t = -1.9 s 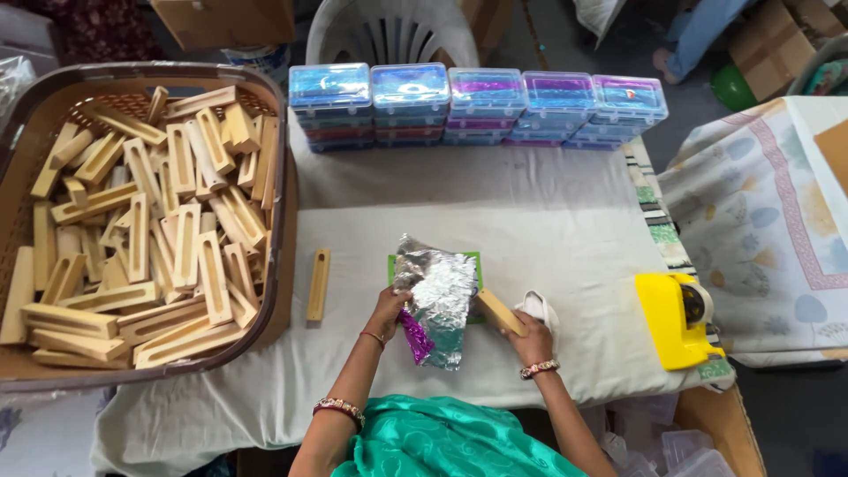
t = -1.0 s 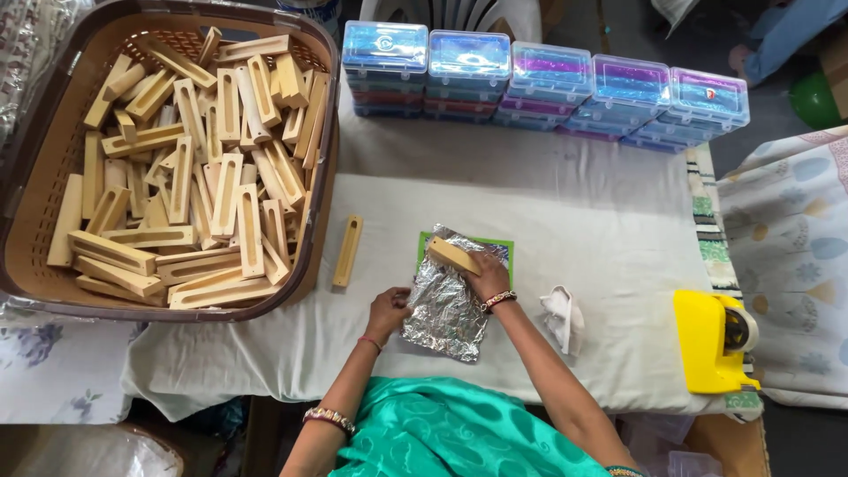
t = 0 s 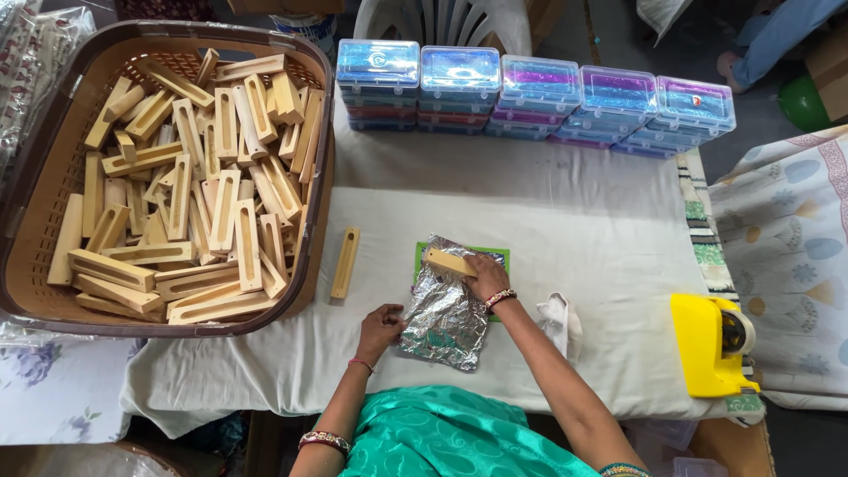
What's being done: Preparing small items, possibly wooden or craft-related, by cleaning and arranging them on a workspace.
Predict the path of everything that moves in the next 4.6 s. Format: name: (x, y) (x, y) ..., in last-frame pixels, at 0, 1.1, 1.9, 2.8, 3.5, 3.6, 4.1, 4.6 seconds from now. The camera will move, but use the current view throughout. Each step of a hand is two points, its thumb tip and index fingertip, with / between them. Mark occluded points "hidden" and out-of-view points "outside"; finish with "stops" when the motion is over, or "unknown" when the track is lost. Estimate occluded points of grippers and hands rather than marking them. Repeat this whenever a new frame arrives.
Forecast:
slotted wooden block: (452, 264) (469, 268) (468, 270) (466, 271) (459, 269) (461, 272) (469, 279) (469, 285)
left hand: (405, 324)/(403, 309) (437, 270)/(447, 247) (433, 271)/(442, 247) (432, 270)/(439, 255) (438, 269)/(437, 244) (444, 275)/(438, 233) (439, 271)/(451, 261) (435, 284)/(448, 266)
right hand: (465, 278)/(466, 257) (490, 290)/(500, 262) (490, 289)/(493, 268) (491, 262)/(498, 247) (484, 272)/(486, 268) (484, 273)/(486, 270) (488, 272)/(492, 259) (480, 283)/(488, 265)

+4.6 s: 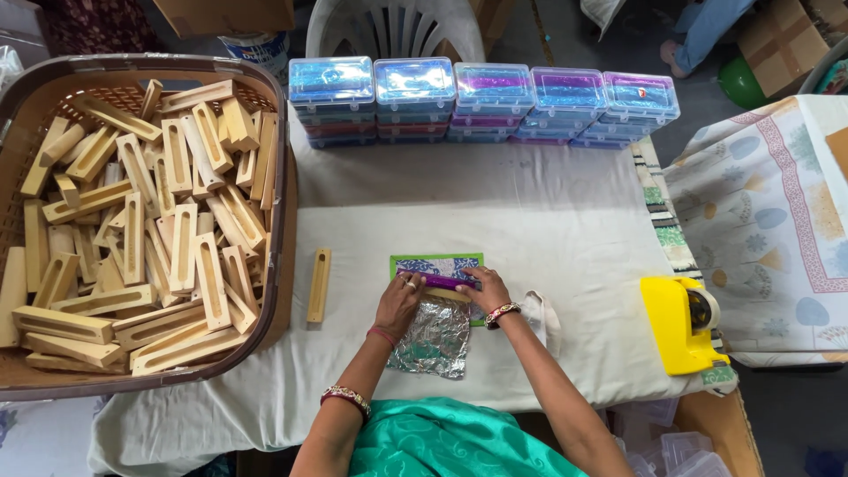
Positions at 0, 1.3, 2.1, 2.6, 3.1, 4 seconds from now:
left hand: (411, 296)/(422, 276) (416, 295)/(420, 281) (405, 304)/(395, 280) (424, 309)/(420, 274) (412, 304)/(417, 289) (412, 311)/(409, 283)
right hand: (456, 289)/(462, 270) (455, 295)/(461, 272) (452, 309)/(462, 292) (454, 312)/(456, 283) (454, 303)/(460, 292) (453, 307)/(454, 284)

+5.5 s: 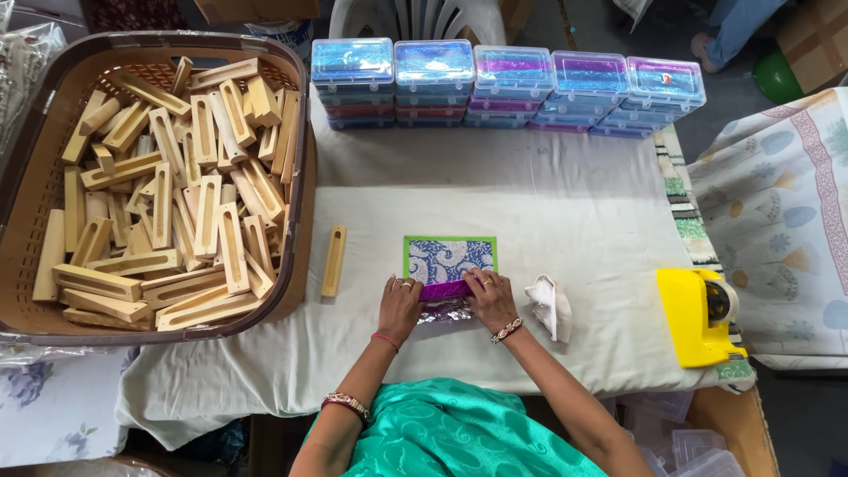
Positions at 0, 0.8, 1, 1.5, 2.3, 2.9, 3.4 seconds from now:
purple and silver foil sheet: (445, 298) (446, 294) (446, 294) (444, 295) (444, 292) (437, 296) (431, 236)
left hand: (423, 304)/(421, 289) (425, 294)/(421, 282) (425, 296)/(421, 284) (425, 306)/(421, 284) (428, 303)/(422, 286) (393, 304)/(377, 284) (376, 294)/(379, 297)
right hand: (470, 299)/(464, 274) (462, 288)/(462, 268) (464, 288)/(462, 270) (468, 304)/(465, 281) (461, 307)/(466, 288) (463, 309)/(460, 285) (461, 259)/(459, 240)

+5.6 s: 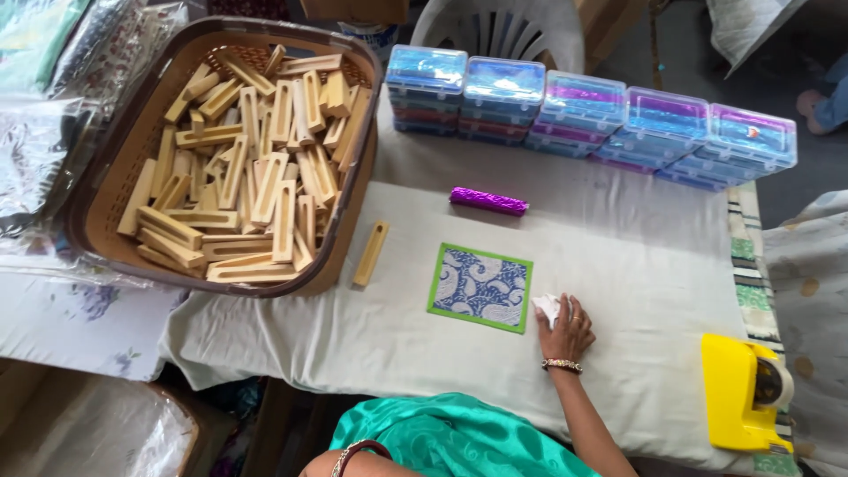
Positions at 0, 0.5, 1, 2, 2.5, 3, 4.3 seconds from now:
white wiping cloth: (547, 309) (565, 291) (591, 301) (575, 301) (572, 302) (576, 302) (568, 299)
slotted wooden block: (170, 227) (170, 227) (170, 227) (201, 213) (165, 209) (182, 197) (394, 195)
slotted wooden block: (170, 246) hidden hidden hidden hidden hidden (395, 214)
right hand: (537, 313)/(564, 296) (561, 290)/(576, 284) (577, 294)/(591, 294) (571, 299)/(588, 298) (569, 301)/(585, 303) (572, 300)/(590, 302) (562, 302)/(580, 295)

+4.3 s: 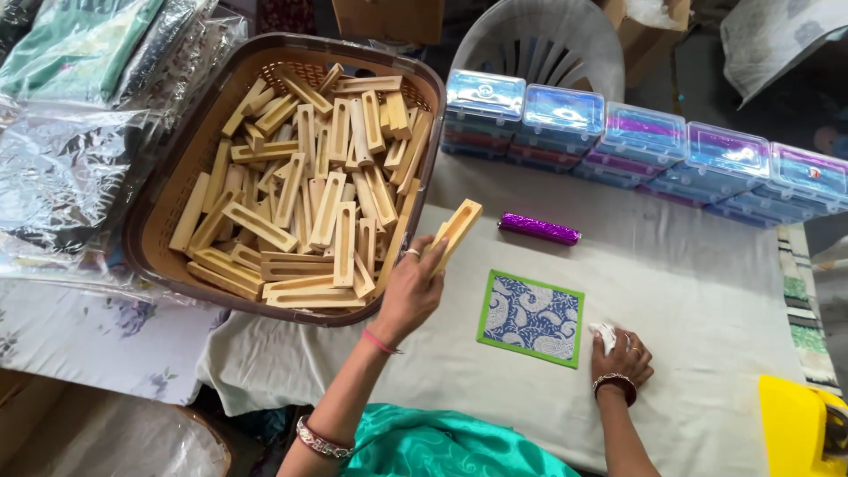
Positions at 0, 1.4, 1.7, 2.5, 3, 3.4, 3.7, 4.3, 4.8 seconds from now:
white wiping cloth: (604, 335) (575, 317) (528, 280) (521, 287) (515, 294) (493, 316) (516, 291) (511, 304) (503, 317)
slotted wooden block: (453, 232) (529, 304) (526, 309) (517, 306) (517, 309) (528, 296) (518, 307) (525, 301) (527, 300)
slotted wooden block: (448, 249) (443, 281) stops
left hand: (441, 277)/(445, 241) (491, 335)/(479, 315) (493, 338)/(482, 320) (496, 334)/(485, 317) (495, 335)/(484, 316) stops
right hand: (596, 337)/(615, 331) (589, 331)/(580, 311) (528, 292)/(520, 284) (525, 292)/(518, 290) (525, 296)/(514, 294) (506, 331)/(493, 316) (524, 306)/(509, 288) (519, 312)/(506, 302) (514, 312)/(504, 310)

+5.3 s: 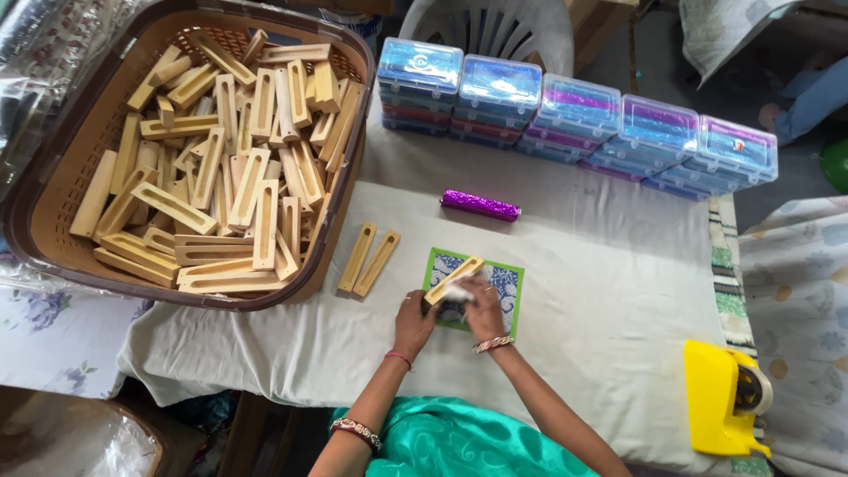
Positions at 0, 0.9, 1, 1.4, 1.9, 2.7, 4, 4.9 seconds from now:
white wiping cloth: (461, 289) (468, 272) (449, 294) (474, 256) (441, 302) (446, 304) (468, 283) (474, 299)
slotted wooden block: (453, 280) (449, 291) (465, 277) (454, 282) (461, 272) (462, 275) (454, 295) (474, 288)
left hand: (436, 309)/(428, 295) (442, 311)/(441, 295) (440, 314)/(438, 296) (432, 297)/(441, 306) (420, 286)/(438, 295) (433, 298)/(443, 309) (440, 309)/(438, 301) (463, 312)/(463, 276)
right hand: (466, 302)/(455, 285) (472, 289)/(465, 268) (459, 308)/(450, 287) (479, 272)/(471, 251) (454, 315)/(440, 299) (459, 325)/(445, 306) (473, 295)/(471, 278) (488, 303)/(479, 294)

